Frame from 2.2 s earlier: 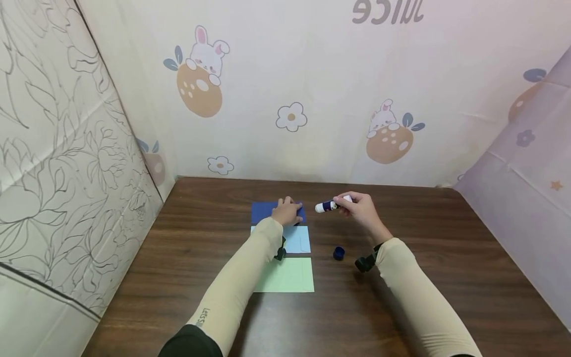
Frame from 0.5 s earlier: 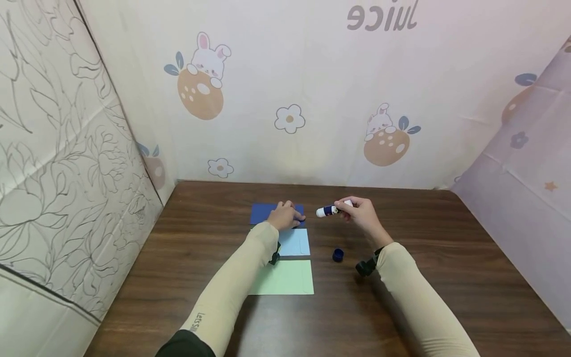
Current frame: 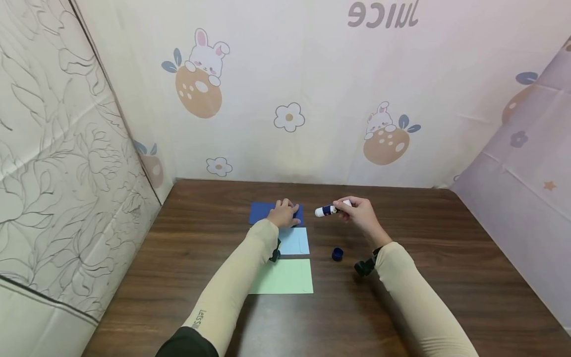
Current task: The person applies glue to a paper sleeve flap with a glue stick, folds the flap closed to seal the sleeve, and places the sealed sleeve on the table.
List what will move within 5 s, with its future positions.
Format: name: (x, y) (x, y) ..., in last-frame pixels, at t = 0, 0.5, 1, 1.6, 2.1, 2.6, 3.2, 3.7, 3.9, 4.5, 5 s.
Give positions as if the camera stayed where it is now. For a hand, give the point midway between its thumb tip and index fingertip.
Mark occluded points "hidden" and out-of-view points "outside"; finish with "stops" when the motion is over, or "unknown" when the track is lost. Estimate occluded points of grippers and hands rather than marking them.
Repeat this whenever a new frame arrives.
blue and white glue stick: (333, 208) (335, 208) (331, 210) (331, 211) (330, 211) (330, 215) (329, 220) (325, 227) (325, 230) (323, 235) (323, 235)
left hand: (309, 213) (308, 214) (305, 223) (301, 215) (299, 210) (304, 208) (308, 211) (312, 220) (317, 227) (322, 240) (321, 239)
right hand: (345, 204) (347, 203) (344, 206) (343, 206) (343, 208) (344, 211) (343, 218) (338, 224) (338, 226) (336, 232) (336, 233)

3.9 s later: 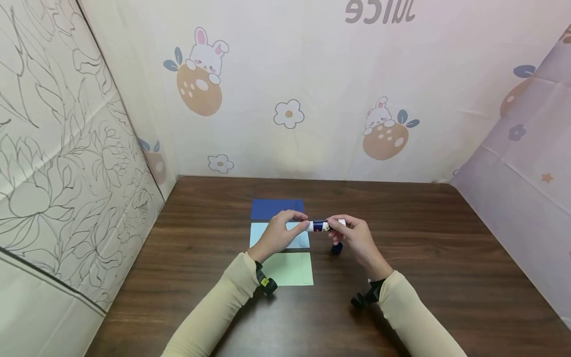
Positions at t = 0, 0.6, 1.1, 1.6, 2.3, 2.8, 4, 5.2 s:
blue and white glue stick: (325, 225) (323, 230) (323, 230) (322, 236) (320, 240) (317, 238) (311, 231) (311, 229)
left hand: (317, 222) (322, 235) (321, 234) (320, 236) (324, 234) (323, 235) (316, 226) (315, 226)
right hand: (337, 222) (336, 227) (336, 228) (333, 239) (327, 247) stops

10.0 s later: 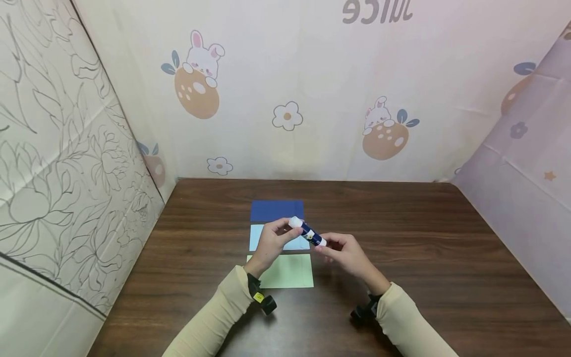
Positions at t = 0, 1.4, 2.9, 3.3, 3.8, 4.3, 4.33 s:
blue and white glue stick: (309, 232) (316, 232) (326, 227) (326, 228) stops
left hand: (311, 228) (318, 230) (346, 248) (350, 255) stops
right hand: (325, 249) (327, 239) (340, 232) stops

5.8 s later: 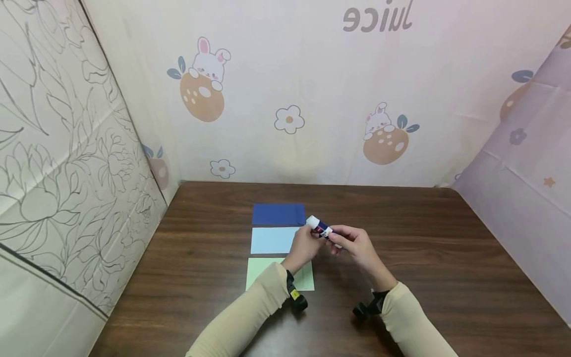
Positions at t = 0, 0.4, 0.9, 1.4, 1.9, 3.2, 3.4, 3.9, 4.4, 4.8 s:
dark blue glue stick cap: (315, 234) (311, 232) (309, 229) (305, 227) (301, 224) (301, 227) (301, 228) (301, 233) stops
left hand: (333, 238) (332, 233) (325, 227) (320, 226) (315, 226) (313, 227) (314, 228) (314, 235) stops
right hand: (338, 235) (338, 235) (337, 233) (337, 234) (337, 235) (335, 239) (334, 240) (331, 243) stops

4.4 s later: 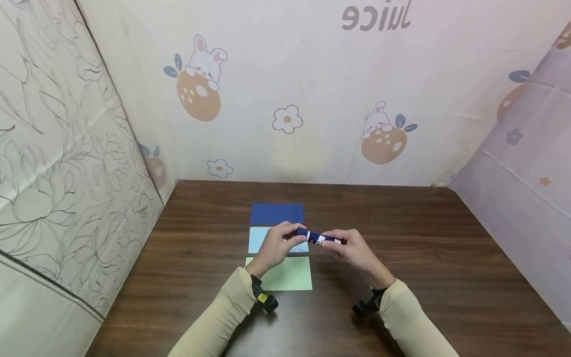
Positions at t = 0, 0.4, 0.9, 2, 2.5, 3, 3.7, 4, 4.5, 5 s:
blue and white glue stick: (322, 239) (321, 240) (319, 238) (319, 241) (320, 244) (320, 245) (323, 243) (326, 242) (341, 239) (349, 241)
dark blue glue stick cap: (302, 233) (301, 233) (301, 229) (302, 231) (304, 232) (303, 232) (307, 232) (309, 230) (326, 227) (335, 233)
left hand: (316, 235) (315, 235) (315, 233) (315, 233) (317, 234) (317, 234) (311, 228) (309, 228) (306, 232) (296, 227)
right hand: (330, 244) (328, 244) (327, 244) (326, 246) (325, 246) (324, 246) (328, 245) (332, 243) (347, 238) (357, 241)

